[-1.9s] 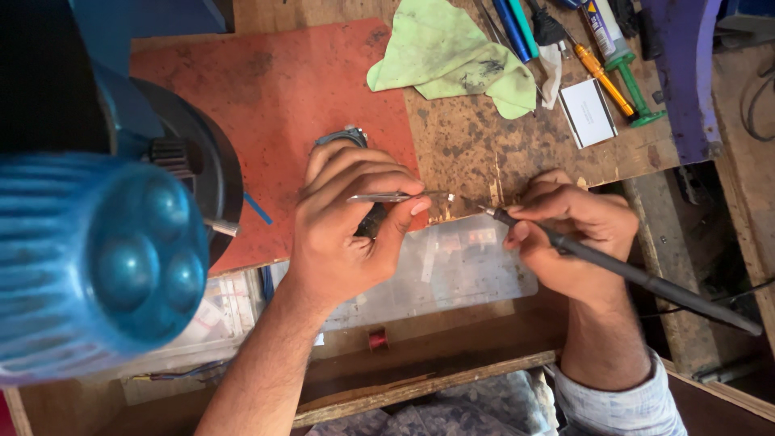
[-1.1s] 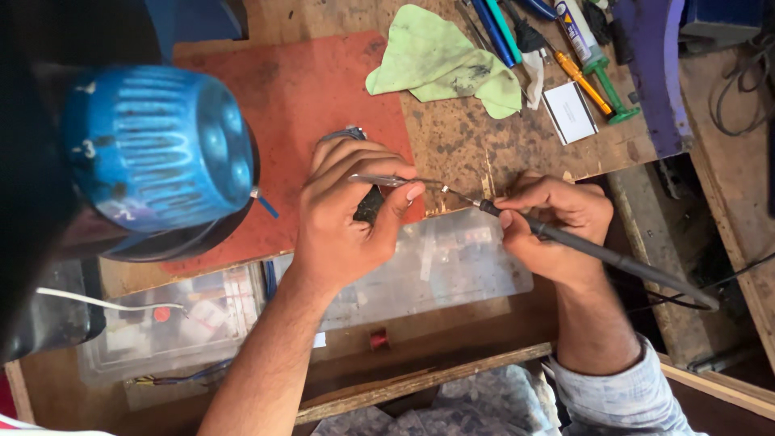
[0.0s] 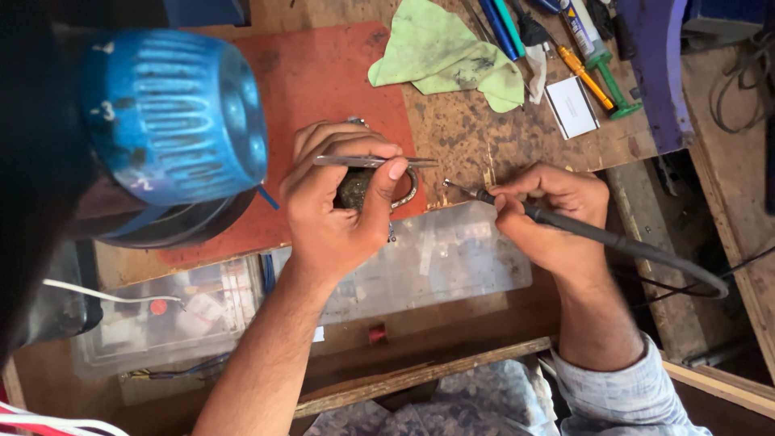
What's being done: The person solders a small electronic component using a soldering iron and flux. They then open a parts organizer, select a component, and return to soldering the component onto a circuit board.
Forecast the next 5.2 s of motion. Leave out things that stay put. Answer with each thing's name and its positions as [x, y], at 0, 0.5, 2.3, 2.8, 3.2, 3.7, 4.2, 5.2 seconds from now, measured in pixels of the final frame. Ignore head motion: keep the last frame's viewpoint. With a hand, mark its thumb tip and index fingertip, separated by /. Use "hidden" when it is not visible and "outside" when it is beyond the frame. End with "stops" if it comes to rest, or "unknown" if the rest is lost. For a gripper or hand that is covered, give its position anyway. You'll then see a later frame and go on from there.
metal tweezers: [375, 161] [375, 163] [351, 180] [325, 168] [308, 160] [291, 151] stops
clear plastic parts organizer box: [409, 263] [409, 263] [409, 263] [409, 263] [409, 263] [409, 263] [403, 253] [428, 419]
left hand: [401, 159]/[386, 154] [404, 160]/[388, 155] [378, 167]/[381, 143] [351, 167]/[358, 140] [280, 165]/[285, 143] [315, 302]/[312, 290] [330, 300]/[352, 271] outside
right hand: [500, 200]/[501, 195] [519, 191]/[518, 191] unknown

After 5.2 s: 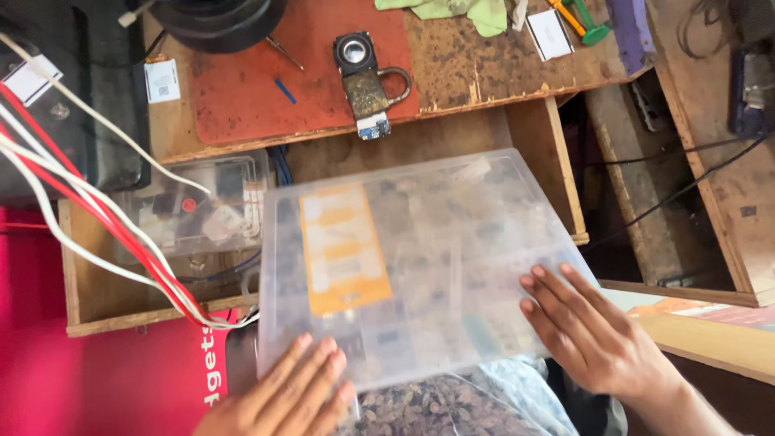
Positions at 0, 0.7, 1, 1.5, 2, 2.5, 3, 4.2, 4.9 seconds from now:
clear plastic parts organizer box: [418, 269] [425, 328] [422, 361] [402, 341] [406, 306] [395, 349] stops
left hand: [330, 400]/[341, 373] outside outside [142, 177]/[138, 176] unknown
right hand: [541, 315]/[530, 292] outside/[555, 395] outside/[679, 370] [554, 299]/[534, 269] [565, 298]/[537, 264] [595, 306]/[592, 289] [542, 360]/[539, 351] [507, 367]/[520, 370] [529, 324]/[533, 319]

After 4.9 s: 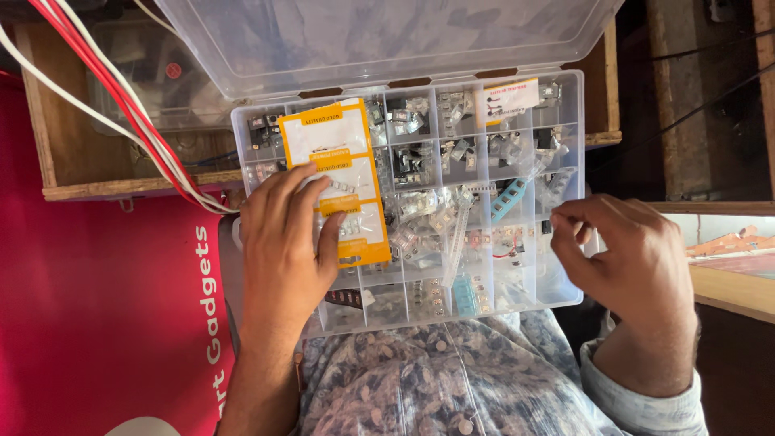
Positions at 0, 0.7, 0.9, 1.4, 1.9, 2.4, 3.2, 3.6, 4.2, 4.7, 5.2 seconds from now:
clear strip of connectors: hidden hidden hidden [425, 170] [429, 264] [461, 270] hidden hidden hidden hidden hidden
left hand: [337, 217]/[323, 180] [347, 211]/[332, 171] [384, 197]/[378, 150] [420, 173]/[429, 159] [400, 270]/[408, 265] [420, 284]/[420, 264] [321, 205]/[308, 182] [368, 215]/[356, 187] [372, 195]/[367, 187] [366, 212]/[356, 204] [419, 296]/[418, 281]
right hand: [556, 221]/[560, 216] [558, 213]/[565, 201] [556, 216]/[561, 203] [554, 223]/[558, 210] [495, 279]/[511, 224] [486, 282]/[505, 262] [508, 209]/[517, 184] [552, 192]/[549, 189] [555, 204]/[553, 200] [545, 210]/[543, 204] [509, 251]/[516, 239]

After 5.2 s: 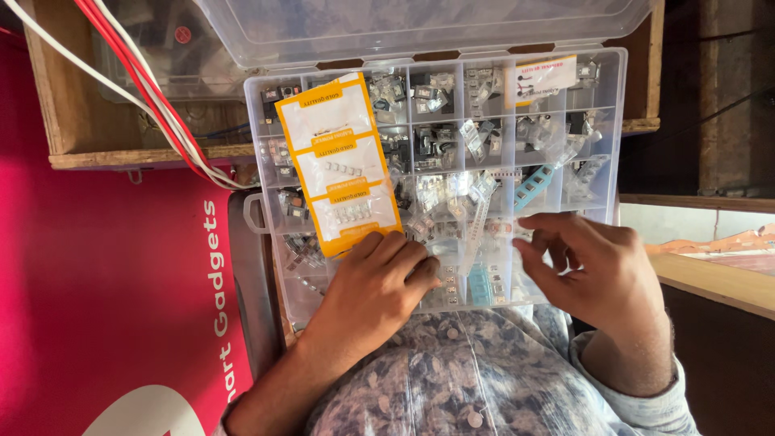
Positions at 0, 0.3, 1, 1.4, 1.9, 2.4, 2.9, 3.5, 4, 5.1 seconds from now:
long white component tape strip: [475, 230] [475, 230] [494, 229] [494, 239] [499, 244] stops
clear strip of connectors: hidden hidden hidden hidden [413, 242] [413, 236] [422, 250] [430, 239] [439, 253] [441, 253]
clear strip of connectors: hidden hidden hidden hidden hidden hidden hidden [588, 188] [591, 181] [652, 174]
left hand: [427, 288]/[427, 271] [431, 285]/[424, 273] [430, 253]/[434, 234] [437, 250]/[436, 234] [444, 255]/[428, 215] [392, 230]/[399, 204] [418, 254]/[408, 222] [437, 247]/[418, 240] [435, 253]/[422, 244] [423, 238]/[413, 233]
right hand: [523, 244]/[532, 232] [485, 281]/[493, 242] [484, 286]/[487, 254] [492, 270]/[495, 253] [532, 245]/[526, 236] [534, 246]/[527, 236] [536, 244]/[529, 236] [629, 192]/[633, 178] [615, 164]/[616, 151] [681, 176]/[694, 160]

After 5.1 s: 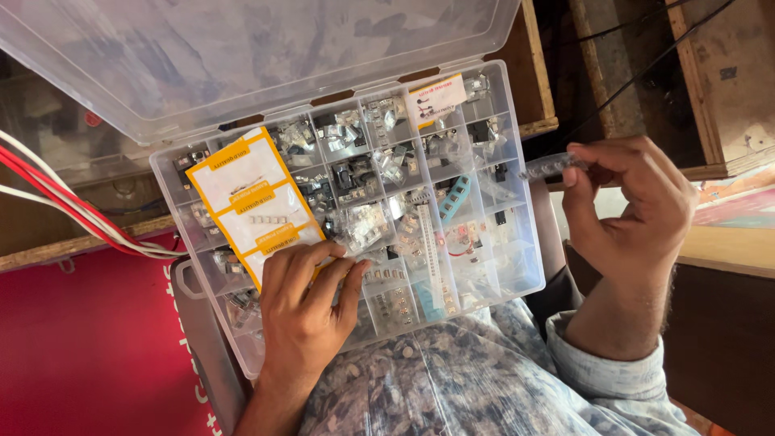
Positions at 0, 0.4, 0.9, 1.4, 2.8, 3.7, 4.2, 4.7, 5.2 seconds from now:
clear strip of connectors: [549, 166] [512, 178] [518, 165] [531, 174] [499, 170] hidden hidden hidden hidden
clear strip of connectors: hidden hidden hidden hidden [397, 177] [461, 168] hidden hidden hidden
left hand: [363, 264]/[350, 262] [363, 266]/[349, 263] [363, 266]/[351, 255] [365, 267]/[352, 253] [349, 265]/[326, 241] [332, 263]/[312, 243] [316, 272]/[305, 261] [311, 271]/[301, 262] [335, 291]/[301, 250]
right hand: [574, 163]/[579, 148] [530, 174]/[536, 157] [534, 166]/[549, 164] [555, 173]/[563, 175] [413, 216]/[398, 192] [461, 183]/[479, 148] [474, 256]/[466, 245] [460, 314]/[447, 281] [429, 293]/[427, 270]

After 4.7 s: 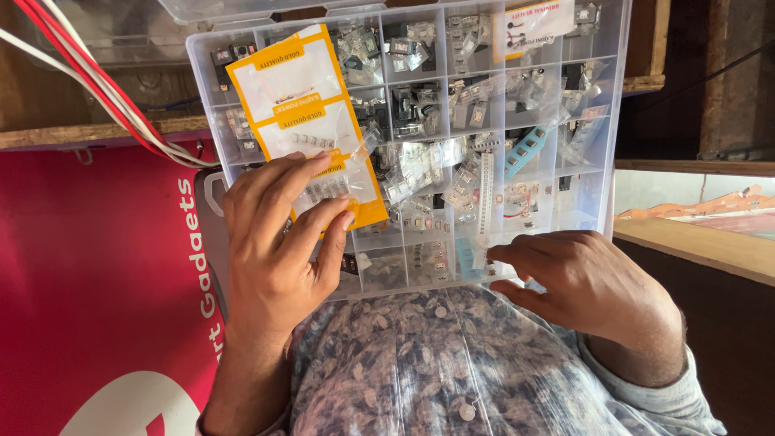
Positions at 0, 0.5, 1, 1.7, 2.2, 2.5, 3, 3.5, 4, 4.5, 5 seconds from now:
yellow and white component packet: [306, 131] [306, 131] [306, 131] [306, 131] [306, 131] [306, 131] [306, 144] [277, 138] [285, 148] stops
long white component tape strip: [484, 207] [488, 202] [488, 196] [459, 222] stops
clear strip of connectors: hidden hidden hidden hidden [414, 218] [431, 224] [487, 205] [497, 183] [524, 170] [588, 150] [545, 112]
left hand: [347, 213]/[340, 201] [369, 241]/[342, 188] [334, 213]/[318, 173] [354, 228]/[327, 166] [352, 239]/[331, 172] [331, 237]/[275, 160] [363, 240]/[340, 179] [294, 220]/[288, 195] [343, 195]/[340, 169] [368, 175]/[365, 151] [358, 180]/[359, 144]
right hand: [496, 290]/[489, 253] [470, 262]/[472, 236] [450, 251]/[455, 221] [447, 248]/[439, 231] [433, 256]/[415, 225] [445, 243]/[445, 237] [492, 219]/[493, 223] [494, 209]/[501, 203] [500, 206]/[535, 186] [547, 188]/[595, 164] [526, 160]/[535, 125]

